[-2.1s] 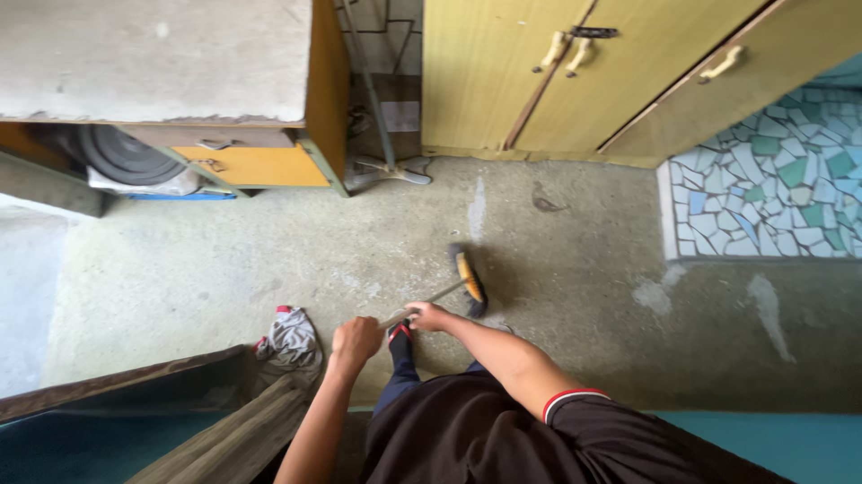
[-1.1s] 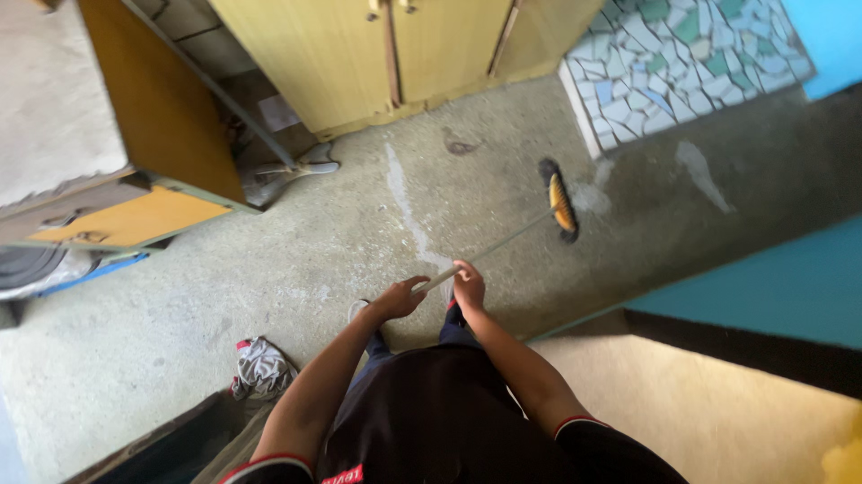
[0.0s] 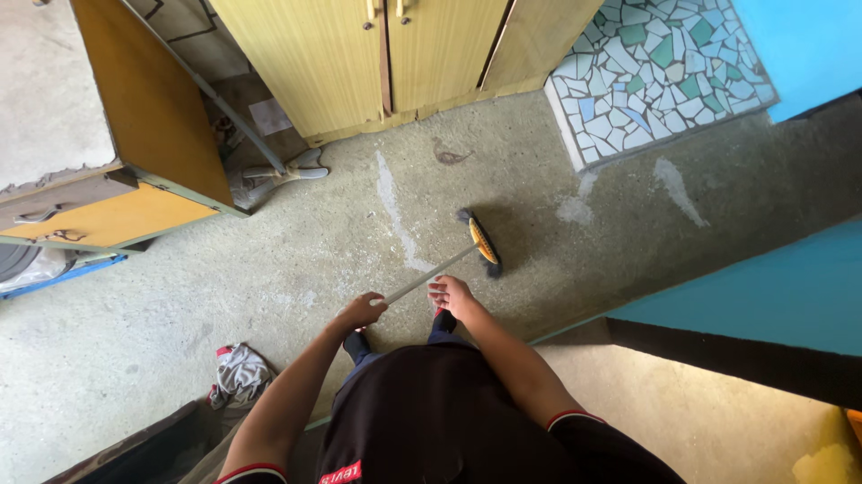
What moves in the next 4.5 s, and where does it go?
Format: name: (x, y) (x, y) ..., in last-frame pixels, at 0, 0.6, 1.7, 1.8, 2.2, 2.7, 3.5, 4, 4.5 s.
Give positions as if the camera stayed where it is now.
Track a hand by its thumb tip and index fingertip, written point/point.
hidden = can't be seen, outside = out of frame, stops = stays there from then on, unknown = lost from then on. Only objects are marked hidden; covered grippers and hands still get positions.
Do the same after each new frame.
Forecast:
broom with orange head and black bristles: (461, 255) (457, 257) (451, 259) (450, 260) (406, 278) (352, 278) (467, 261) (401, 268) (515, 292)
left hand: (387, 305)/(383, 298) (387, 301)/(385, 294) (392, 298)/(385, 293) (395, 297)/(387, 290) (351, 311)/(343, 307) (326, 313)/(312, 302) (406, 297)/(404, 280) (356, 304)/(348, 287) (408, 296)/(410, 287)
right hand: (436, 276)/(431, 275) (438, 277)/(434, 278) (415, 290)/(411, 280) (417, 291)/(417, 280) (365, 285)/(368, 296) (324, 293)/(326, 295) (426, 264)/(428, 263) (359, 274)/(363, 285) (439, 281)/(444, 287)

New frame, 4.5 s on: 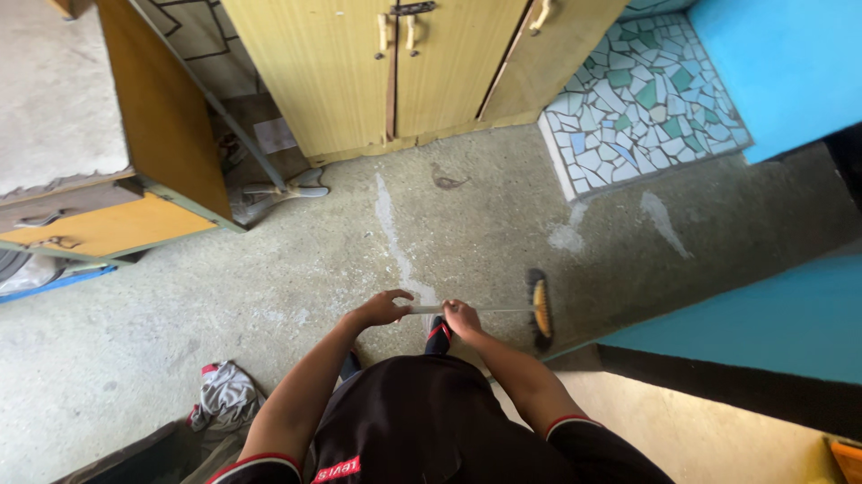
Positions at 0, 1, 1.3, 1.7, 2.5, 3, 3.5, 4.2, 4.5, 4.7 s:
broom with orange head and black bristles: (512, 309) (418, 286) (418, 286) (421, 281) (422, 279) (430, 281) (469, 280) (485, 269) (425, 254) (457, 256)
left hand: (408, 311)/(409, 302) (333, 317)/(341, 313) (347, 302)/(361, 311) (351, 286)/(368, 285) (351, 278)/(367, 282) (369, 298)/(370, 298) (419, 325)/(404, 326) (422, 298)/(420, 292) (398, 265)/(394, 273) (437, 253)/(428, 261)
right hand: (439, 297)/(443, 303) (390, 311)/(384, 289) (393, 312)/(387, 288) (398, 308)/(404, 276) (393, 310)/(406, 275) (393, 309)/(403, 284) (442, 284)/(431, 295) (440, 278)/(438, 278) (392, 258)/(395, 259) (417, 258)/(416, 258)

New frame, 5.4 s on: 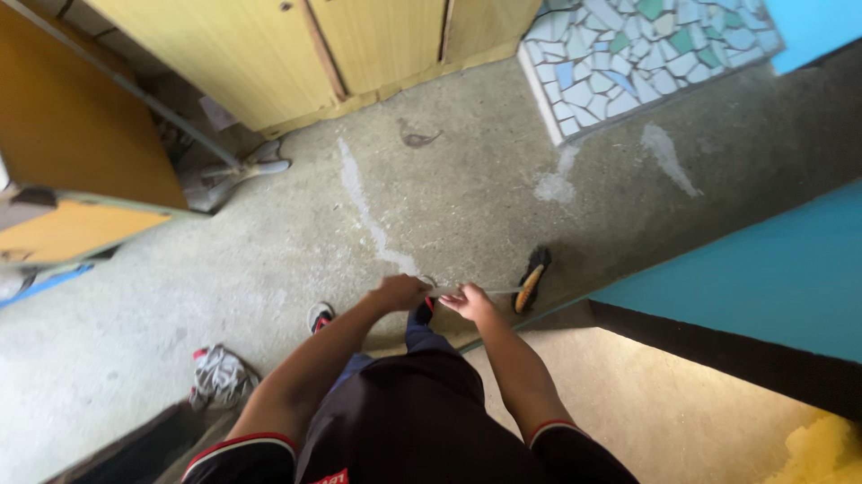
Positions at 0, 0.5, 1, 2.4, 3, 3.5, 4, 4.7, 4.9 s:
broom with orange head and black bristles: (502, 292) (359, 235) (459, 236) (252, 290) (325, 277) (468, 231) (420, 228) (385, 222) (469, 210)
left hand: (428, 295)/(432, 291) (347, 257)/(342, 267) (381, 265)/(383, 260) (170, 322)/(186, 310) (266, 321)/(266, 321) (369, 275)/(353, 289) (354, 277)/(361, 274) (298, 275)/(304, 273) (373, 246)/(379, 239)
right hand: (454, 280)/(452, 282) (337, 232)/(344, 239) (415, 239)/(419, 248) (247, 310)/(247, 293) (290, 322)/(280, 309) (392, 268)/(388, 257) (369, 260)/(369, 256) (323, 256)/(327, 255) (403, 228)/(403, 227)

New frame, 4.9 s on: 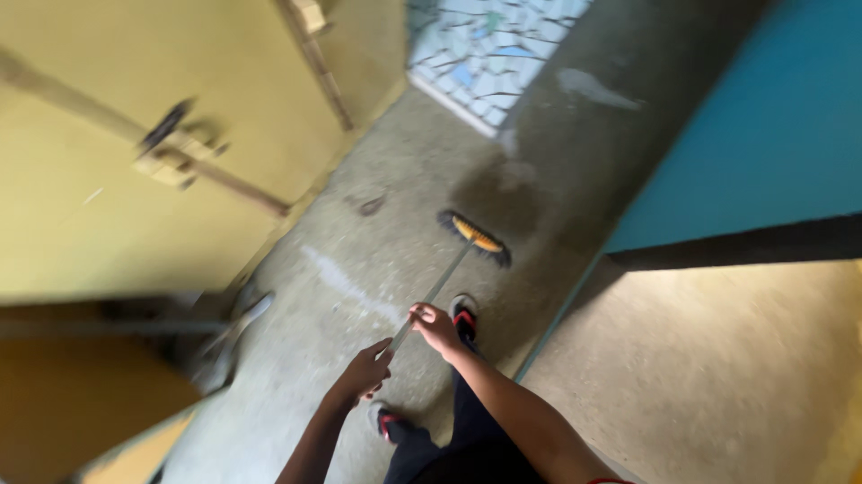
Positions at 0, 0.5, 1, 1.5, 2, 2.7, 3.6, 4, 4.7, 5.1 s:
broom with orange head and black bristles: (455, 263) (544, 174) (472, 230) (364, 349) (390, 327) (588, 234) (590, 94) (591, 6) outside outside
left hand: (391, 355)/(392, 341) (491, 255)/(491, 243) (420, 320)/(419, 308) (331, 455)/(331, 448) (368, 391)/(365, 388) (573, 309)/(559, 290) (520, 125)/(513, 122) (604, 69)/(597, 45) outside outside
right hand: (407, 316)/(406, 313) (504, 215)/(510, 213) (431, 281)/(430, 280) (332, 409)/(330, 415) (360, 356)/(365, 356) (550, 264)/(552, 270) (599, 129)/(593, 136) (615, 50)/(617, 58) outside outside

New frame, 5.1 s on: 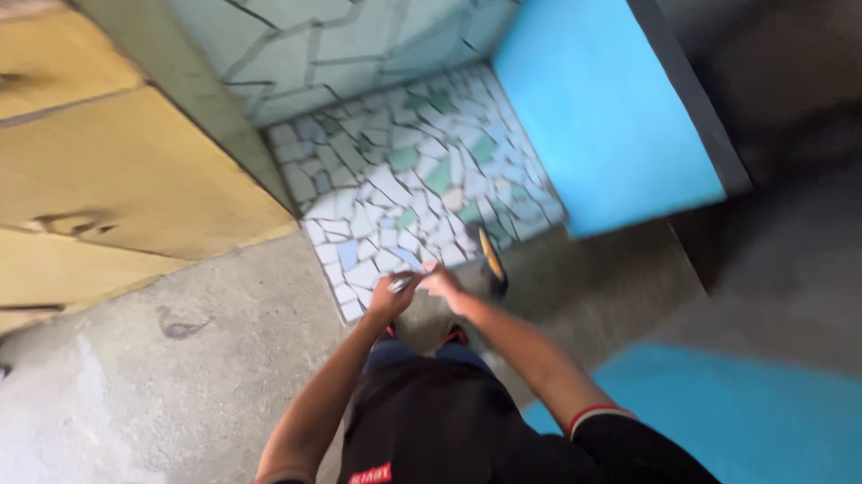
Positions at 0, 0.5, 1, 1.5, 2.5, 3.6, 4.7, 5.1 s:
broom with orange head and black bristles: (467, 263) (430, 242) (560, 188) (556, 196) (500, 232) (428, 241) (559, 195) (494, 217)
left hand: (419, 278)/(417, 273) (415, 240)/(430, 254) (524, 196)/(529, 207) (532, 221)/(531, 225) (465, 272)/(455, 276) (467, 235)/(460, 255) (472, 254)/(466, 246) (438, 273)/(433, 269)
right hand: (424, 267)/(417, 263) (403, 252)/(386, 257) (516, 210)/(507, 213) (518, 220)/(506, 214) (459, 264)/(453, 255) (416, 268)/(405, 248) (510, 233)/(505, 213) (474, 262)/(459, 231)

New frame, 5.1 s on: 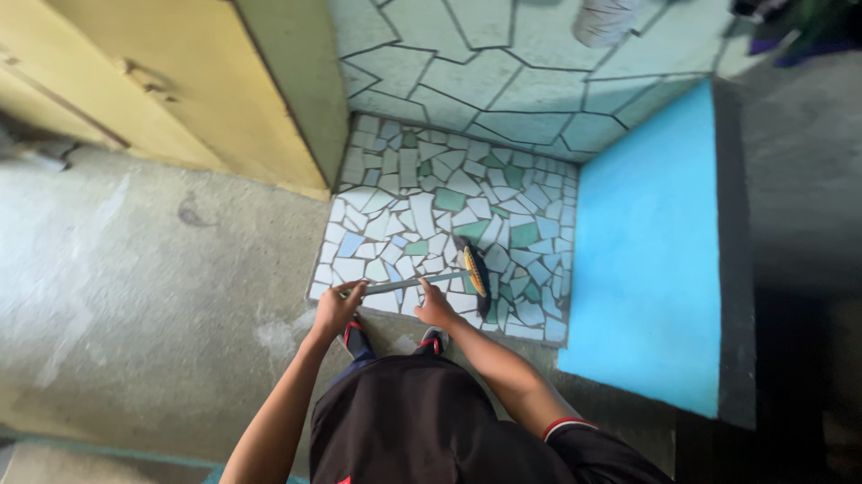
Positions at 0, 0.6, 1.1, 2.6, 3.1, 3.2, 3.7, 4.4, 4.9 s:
broom with orange head and black bristles: (450, 276) (466, 288) (475, 311) (427, 285) (482, 290) (511, 299) (497, 306) (270, 231) (493, 275)
left hand: (361, 286)/(364, 281) (413, 255)/(424, 265) (378, 271)/(369, 295) (380, 283)/(373, 304) (415, 268)/(415, 284) (440, 282)/(445, 290) (442, 303)/(440, 311) (261, 258)/(254, 276) (416, 253)/(418, 271)
right hand: (409, 303)/(417, 269) (433, 286)/(438, 278) (423, 302)/(431, 301) (373, 304)/(371, 292) (426, 290)/(429, 287) (454, 299)/(458, 291) (458, 301)/(461, 300) (275, 270)/(278, 269) (442, 280)/(445, 274)

